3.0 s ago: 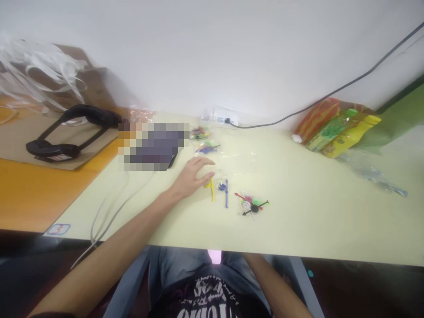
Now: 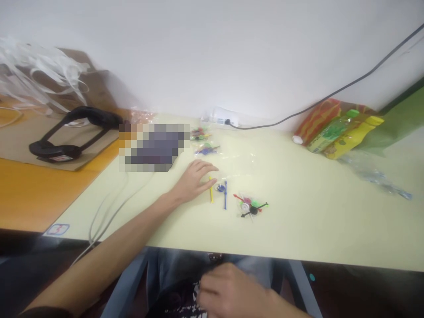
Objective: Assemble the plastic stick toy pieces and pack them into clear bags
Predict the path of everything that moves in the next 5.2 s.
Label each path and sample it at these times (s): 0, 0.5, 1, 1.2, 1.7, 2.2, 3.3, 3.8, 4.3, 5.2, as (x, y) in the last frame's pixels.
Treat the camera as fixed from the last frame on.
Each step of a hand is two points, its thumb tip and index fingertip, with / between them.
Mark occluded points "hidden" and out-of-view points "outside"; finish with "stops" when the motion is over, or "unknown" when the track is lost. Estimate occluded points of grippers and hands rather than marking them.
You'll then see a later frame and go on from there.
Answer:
clear plastic bag: (237, 165) (237, 165) (237, 165) (237, 165) (236, 163) (216, 162) (217, 157) (219, 157) (212, 156) (207, 156)
left hand: (215, 181)/(219, 174) (213, 179)/(217, 176) (211, 176)/(215, 173) (213, 173)/(217, 169) (217, 168)/(222, 164) (235, 181)/(230, 147) (216, 172)/(216, 147) (217, 173)/(215, 147) (213, 168)/(209, 141) (205, 167)/(205, 145)

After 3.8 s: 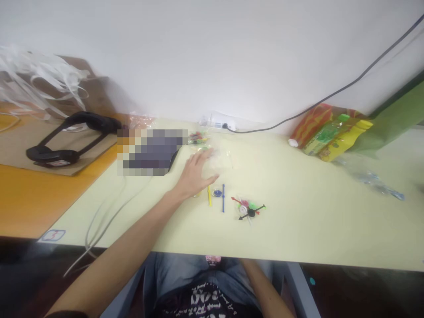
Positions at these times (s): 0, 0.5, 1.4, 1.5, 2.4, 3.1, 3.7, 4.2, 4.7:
clear plastic bag: (217, 161) (210, 159) (205, 160) (211, 161) (233, 157) (236, 164) stops
white plastic stick: (244, 214) (244, 214) (244, 214) (244, 214) (244, 214) (244, 214) (244, 214) (249, 209) (255, 195)
white plastic disc: (242, 211) (242, 211) (242, 211) (242, 211) (242, 211) (242, 211) (242, 211) (251, 209) (259, 196)
left hand: (216, 176)/(213, 150) (211, 172)/(207, 145) (204, 170)/(204, 148) (207, 172)/(209, 151) (218, 170)/(224, 149) (222, 197)/(224, 191) (221, 200)/(224, 190) (222, 204)/(225, 200) (228, 200)/(233, 188)

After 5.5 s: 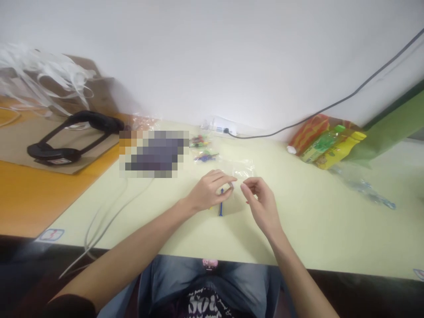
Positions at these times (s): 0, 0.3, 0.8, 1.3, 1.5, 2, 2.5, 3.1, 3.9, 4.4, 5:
white plastic stick: (240, 190) (234, 186) (238, 189) (242, 199) (237, 203) (233, 211) stops
white plastic disc: (241, 188) (233, 183) (233, 184) (232, 199) (230, 199) (226, 202) stops
red plastic stick: (243, 206) (243, 206) (243, 206) (243, 206) (243, 206) (243, 206) (256, 201) (242, 193) (242, 192) (241, 188) (248, 191)
red plastic disc: (244, 208) (244, 208) (244, 208) (244, 208) (244, 208) (244, 208) (242, 201) (239, 190) (240, 194) (238, 190) (238, 189)
left hand: (232, 188)/(238, 183) (232, 187)/(235, 181) (232, 186)/(234, 182) (235, 202)/(236, 198) (232, 204)/(232, 200) (232, 205)/(233, 198) (235, 194)/(239, 191) (240, 197)/(245, 186) (238, 198)/(243, 191) (238, 194)/(239, 191) (239, 191)/(242, 187)
right hand: (241, 187)/(242, 186) (233, 189)/(231, 191) (240, 192)/(243, 203) (249, 205)/(249, 213) (241, 207)/(241, 213) (271, 198)/(268, 199) (261, 200)/(258, 200) (245, 187)/(246, 189) (241, 196)/(241, 199) (241, 194)/(238, 196) (253, 197)/(252, 200)

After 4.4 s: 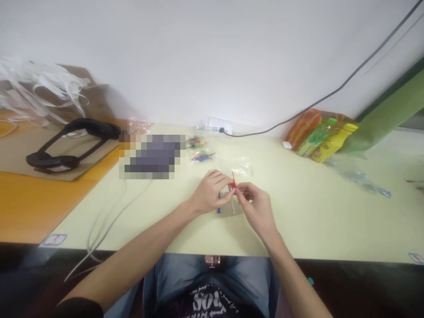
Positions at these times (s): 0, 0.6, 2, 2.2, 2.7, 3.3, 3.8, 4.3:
red plastic stick: (234, 183) (242, 186) (229, 205) stops
red plastic disc: (233, 186) (233, 186) hidden hidden hidden hidden (229, 197) hidden
black plastic stick: (261, 206) (261, 206) (261, 206) (261, 206) (263, 203) (242, 195) (236, 190) (235, 190)
black plastic disc: (261, 205) (261, 205) (261, 205) (261, 205) (263, 203) (241, 195) (235, 192) (232, 190)
left hand: (233, 190)/(235, 188) (234, 188)/(238, 184) (236, 194)/(240, 192) (234, 193)/(238, 194) (234, 192)/(238, 193) (242, 201)/(245, 195) (239, 199)/(245, 192) (236, 196)/(244, 189)
right hand: (236, 190)/(234, 192) (249, 192)/(248, 196) (259, 203)/(268, 211) (260, 204)/(268, 215) (263, 205)/(271, 216) (242, 199)/(246, 208) (239, 194)/(241, 205) (242, 194)/(239, 187)

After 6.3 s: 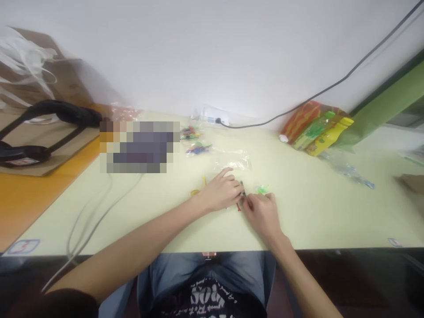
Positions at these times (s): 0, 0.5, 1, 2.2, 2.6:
green plastic stick: (262, 192) (265, 190) (255, 188) (261, 191) (273, 177)
green plastic disc: (262, 191) (257, 189) (253, 188) (253, 184) hidden
left hand: (241, 195)/(239, 195) (239, 195)/(242, 194) (242, 197)/(246, 194) (262, 195)/(265, 191) (262, 189)/(276, 185)
right hand: (247, 198)/(250, 210) (260, 192)/(263, 204) (265, 194)/(258, 190) (270, 198)/(269, 204) (284, 189)/(283, 201)

